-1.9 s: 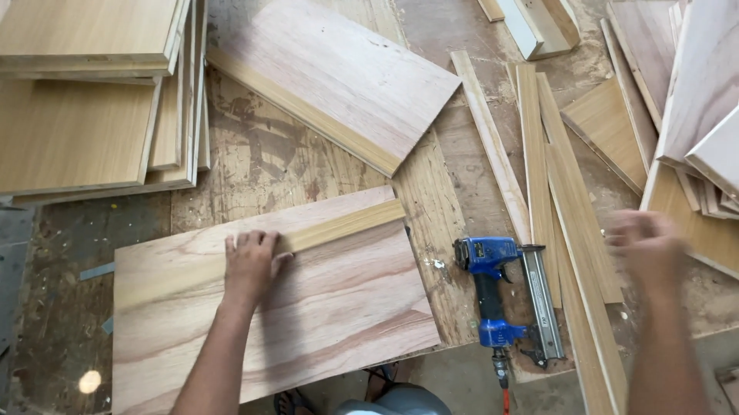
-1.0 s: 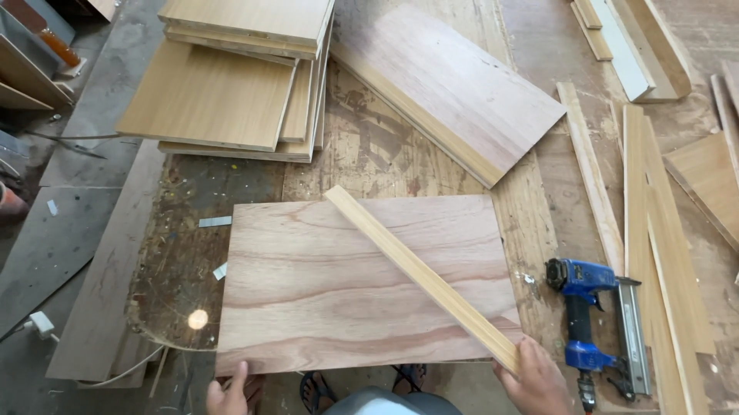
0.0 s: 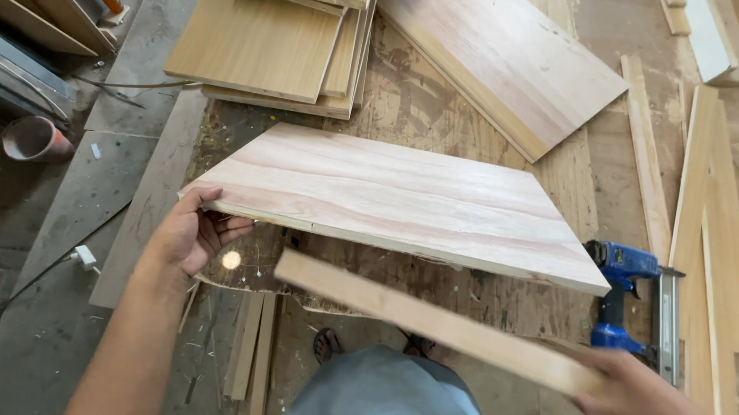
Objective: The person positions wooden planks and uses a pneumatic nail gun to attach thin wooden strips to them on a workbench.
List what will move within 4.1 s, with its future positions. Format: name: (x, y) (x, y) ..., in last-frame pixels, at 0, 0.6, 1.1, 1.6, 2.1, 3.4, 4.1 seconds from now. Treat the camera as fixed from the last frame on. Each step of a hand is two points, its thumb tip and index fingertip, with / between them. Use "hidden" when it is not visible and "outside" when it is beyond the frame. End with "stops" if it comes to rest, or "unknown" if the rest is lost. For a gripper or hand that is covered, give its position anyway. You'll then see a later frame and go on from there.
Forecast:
large pinkish plywood panel: (398, 202) (385, 224) (385, 215) (391, 218) (388, 221) (385, 232) (407, 235)
left hand: (220, 190)/(232, 196) (231, 256)/(235, 259) (273, 268)/(245, 302) (269, 282)/(247, 266) (264, 281)/(242, 279) (249, 297)/(234, 291) (524, 340)/(555, 328)
right hand: (571, 391)/(555, 362) (585, 304)/(561, 296) (527, 299)/(538, 287) (537, 305)/(540, 306) (535, 311)/(536, 311) (534, 327)/(535, 324) (569, 382)/(560, 375)

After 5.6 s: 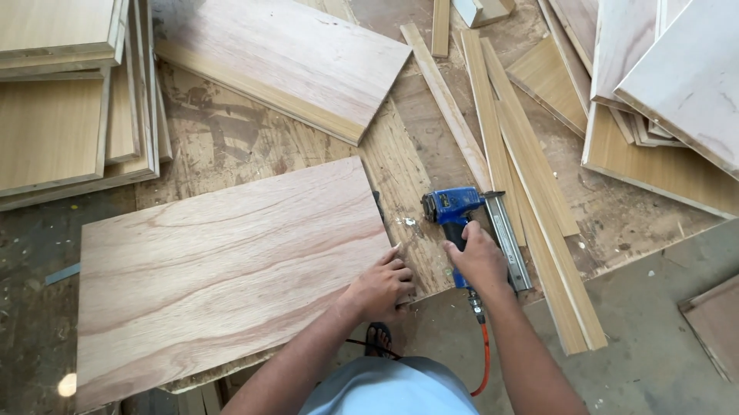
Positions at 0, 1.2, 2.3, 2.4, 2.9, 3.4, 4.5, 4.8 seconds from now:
large pinkish plywood panel: (234, 274) (234, 274) (234, 274) (234, 274) (234, 274) (232, 268) (220, 254) (221, 254)
thin wooden strip: (491, 133) (491, 133) (499, 117) (517, 115) (304, 133) (299, 153) (275, 166) (266, 179)
left hand: (404, 312)/(410, 295) (409, 313)/(411, 296) (308, 219)/(284, 194) (275, 203)/(246, 178) (247, 199)/(219, 204) (238, 181)/(220, 189) (233, 175)/(213, 184) (230, 177)/(212, 183)
right hand: (444, 247)/(465, 242) (469, 250)/(488, 214) (530, 183)/(528, 191) (540, 171)/(538, 179) (378, 150)/(379, 143) (356, 127)/(358, 129) (349, 132)/(337, 139) (288, 162)/(289, 170)

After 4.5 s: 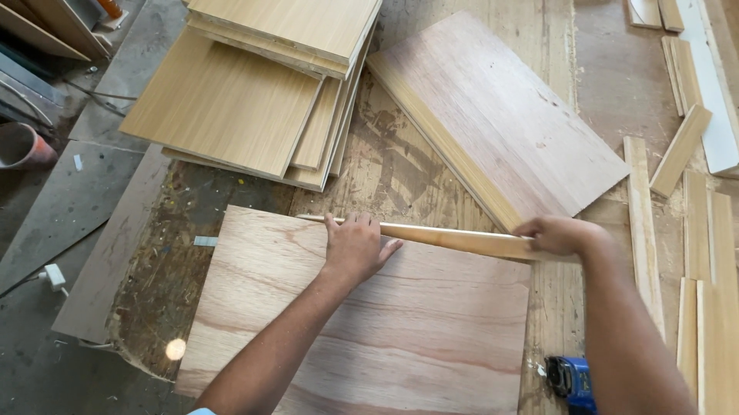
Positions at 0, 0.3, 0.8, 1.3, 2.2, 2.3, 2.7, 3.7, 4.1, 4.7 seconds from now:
large pinkish plywood panel: (358, 320) (359, 321) (351, 330) (353, 337) (349, 333) stops
thin wooden strip: (433, 236) (418, 244) (413, 241) (417, 246) hidden hidden hidden hidden hidden hidden
blue pneumatic nail gun: (572, 383) (572, 383) (572, 383) (572, 383) (572, 383) (572, 383) (572, 383) outside outside outside
left hand: (402, 244)/(375, 235) (398, 243)/(375, 234) (390, 246)/(368, 237) (395, 248)/(372, 241) (387, 258)/(369, 238) (403, 303)/(392, 272) outside outside outside outside
right hand: (533, 248)/(509, 240) (450, 241)/(442, 243) (525, 259)/(518, 254) (434, 249)/(443, 238) (473, 267)/(478, 264) (544, 309)/(546, 298) outside outside outside outside

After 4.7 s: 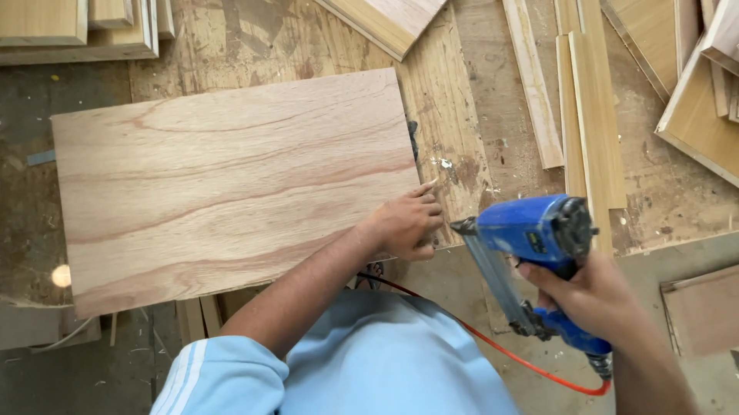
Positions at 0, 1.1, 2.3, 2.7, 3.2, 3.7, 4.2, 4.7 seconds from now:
blue pneumatic nail gun: (537, 259) (485, 261) (442, 266) (426, 263) (436, 276) (382, 297) (341, 290) (304, 359)
left hand: (433, 246)/(438, 229) (412, 186)/(423, 145) (357, 256)/(368, 242) (355, 257)/(367, 243) (356, 256)/(367, 243) (275, 274)/(285, 260) (284, 288)/(283, 260) (305, 351)/(272, 306)
right hand: (523, 272)/(526, 268) (483, 272)/(492, 266) (447, 275)/(458, 281) (437, 275)/(454, 275) (445, 285)/(463, 294) (398, 293)/(410, 283) (388, 275)/(392, 252) (364, 318)/(378, 286)

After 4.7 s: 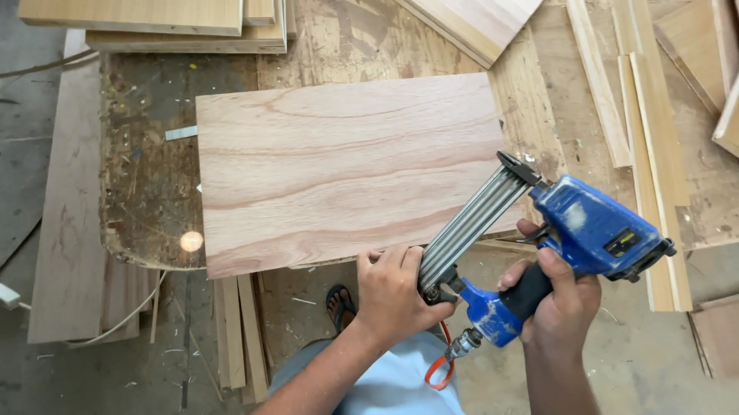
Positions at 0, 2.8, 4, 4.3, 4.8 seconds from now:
blue pneumatic nail gun: (543, 256) (552, 224) (474, 254) (476, 260) (532, 232)
strip of nails: (199, 188) (166, 261) (405, 193) (408, 200) hidden
left hand: (452, 298)/(422, 256) (152, 256)/(150, 241) (411, 213)/(395, 170) (415, 207)/(412, 210) (287, 291)/(349, 272)
right hand: (543, 248)/(540, 229) (567, 238)/(553, 214) (457, 253)/(448, 233) (465, 252)/(454, 232) (554, 220)/(538, 201)

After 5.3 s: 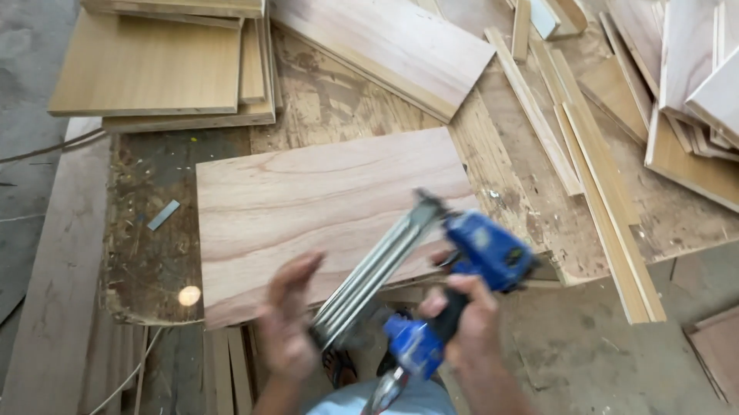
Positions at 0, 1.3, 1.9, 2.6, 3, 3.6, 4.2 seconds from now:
blue pneumatic nail gun: (445, 282) (581, 277) (540, 262) (543, 272) (545, 274) (488, 282) (484, 281)
left hand: (268, 312)/(325, 270) (447, 272)/(455, 253) (442, 266)/(452, 253) (442, 267)/(453, 253) (441, 266)/(452, 253) (400, 277)/(408, 264) (400, 278)/(408, 264)
right hand: (450, 278)/(443, 258) (567, 266)/(575, 285) (521, 257)/(535, 272) (525, 270)/(534, 278) (527, 272)/(535, 276) (478, 281)/(488, 289) (475, 282)/(482, 287)

